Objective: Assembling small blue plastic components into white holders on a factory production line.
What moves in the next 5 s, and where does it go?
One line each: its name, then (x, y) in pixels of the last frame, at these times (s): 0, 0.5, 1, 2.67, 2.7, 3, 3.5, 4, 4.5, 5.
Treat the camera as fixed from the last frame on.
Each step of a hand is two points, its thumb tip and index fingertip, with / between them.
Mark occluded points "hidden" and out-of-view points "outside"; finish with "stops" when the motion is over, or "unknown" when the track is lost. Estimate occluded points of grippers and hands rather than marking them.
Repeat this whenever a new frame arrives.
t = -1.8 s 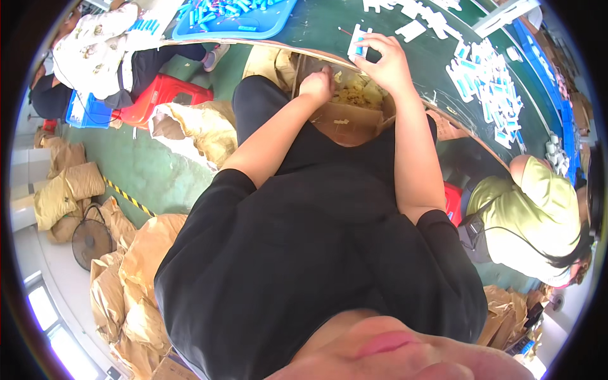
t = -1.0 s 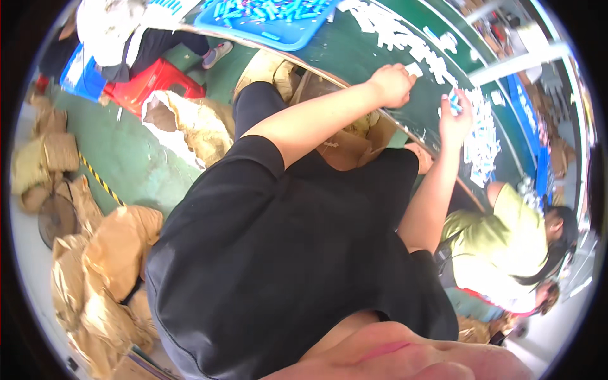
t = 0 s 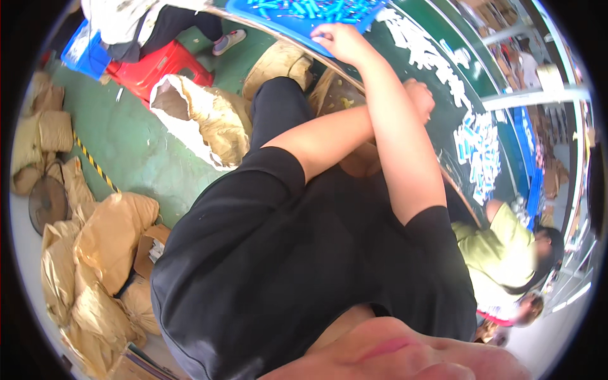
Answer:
white plastic holder: (425, 116) (412, 114) (400, 96) (398, 93) (400, 95) (403, 98) (414, 100) (483, 151) hidden hidden
blue cylindrical cell with wires: (328, 36) (445, 98) (433, 110) (400, 98) (400, 100) (402, 105) (413, 106) (483, 151) hidden hidden
small adhesive backing strip: hidden hidden hidden (406, 66) (406, 67) (391, 131) hidden hidden hidden hidden
left hand: (422, 115)/(422, 112) (410, 111)/(412, 111) (395, 95)/(396, 95) (403, 68)/(403, 67) (402, 68)/(402, 67) (390, 118)/(386, 122) (335, 122)/(333, 117) (339, 123)/(337, 124) (360, 150)/(362, 149) (398, 90)/(399, 86)
right hand: (314, 40)/(310, 35) (444, 96)/(449, 93) (426, 106)/(434, 100) (401, 107)/(404, 96) (400, 108)/(403, 97) (396, 113)/(405, 103) (405, 112)/(416, 104) (478, 145)/(486, 146) (437, 94)/(450, 94) (394, 106)/(397, 101)

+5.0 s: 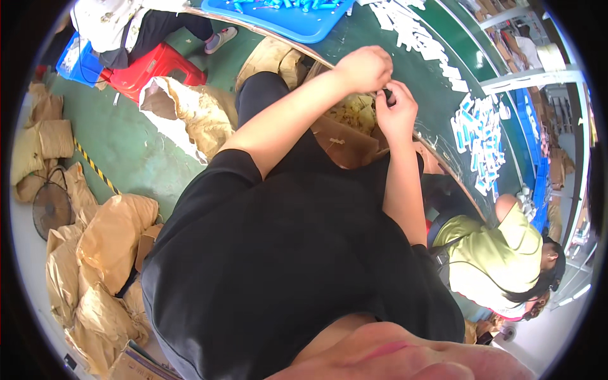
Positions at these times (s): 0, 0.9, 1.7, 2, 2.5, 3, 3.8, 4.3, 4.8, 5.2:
blue cylindrical cell with wires: hidden hidden (394, 66) (387, 63) (388, 55) (394, 66) (404, 68) (404, 73) (401, 74) (411, 69)
small adhesive backing strip: hidden hidden hidden hidden hidden hidden hidden (385, 67) (381, 51) (357, 65)
left hand: (386, 74)/(387, 69) (381, 83)/(385, 76) (376, 85)/(381, 81) (372, 80)/(374, 79) (367, 82)/(367, 82) (370, 81)/(371, 82) (376, 81)/(378, 77) (379, 69)/(380, 61) (374, 57)/(371, 53) (352, 61)/(353, 62)
right hand: (383, 91)/(385, 86) outside (392, 46)/(393, 39) (399, 61)/(393, 44) (383, 58)/(382, 50) (393, 66)/(396, 61) (403, 74)/(406, 66) (404, 78)/(403, 71) (400, 81)/(400, 71) (411, 71)/(411, 64)

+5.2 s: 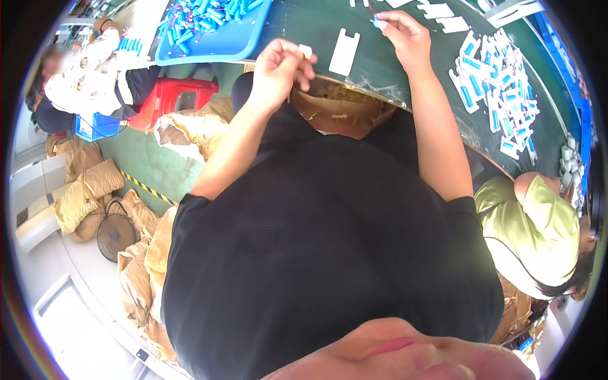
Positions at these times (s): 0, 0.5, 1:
small adhesive backing strip: (305, 51) (331, 89) hidden
left hand: (298, 50)/(299, 51) (318, 98)/(328, 90) (328, 106)/(335, 100)

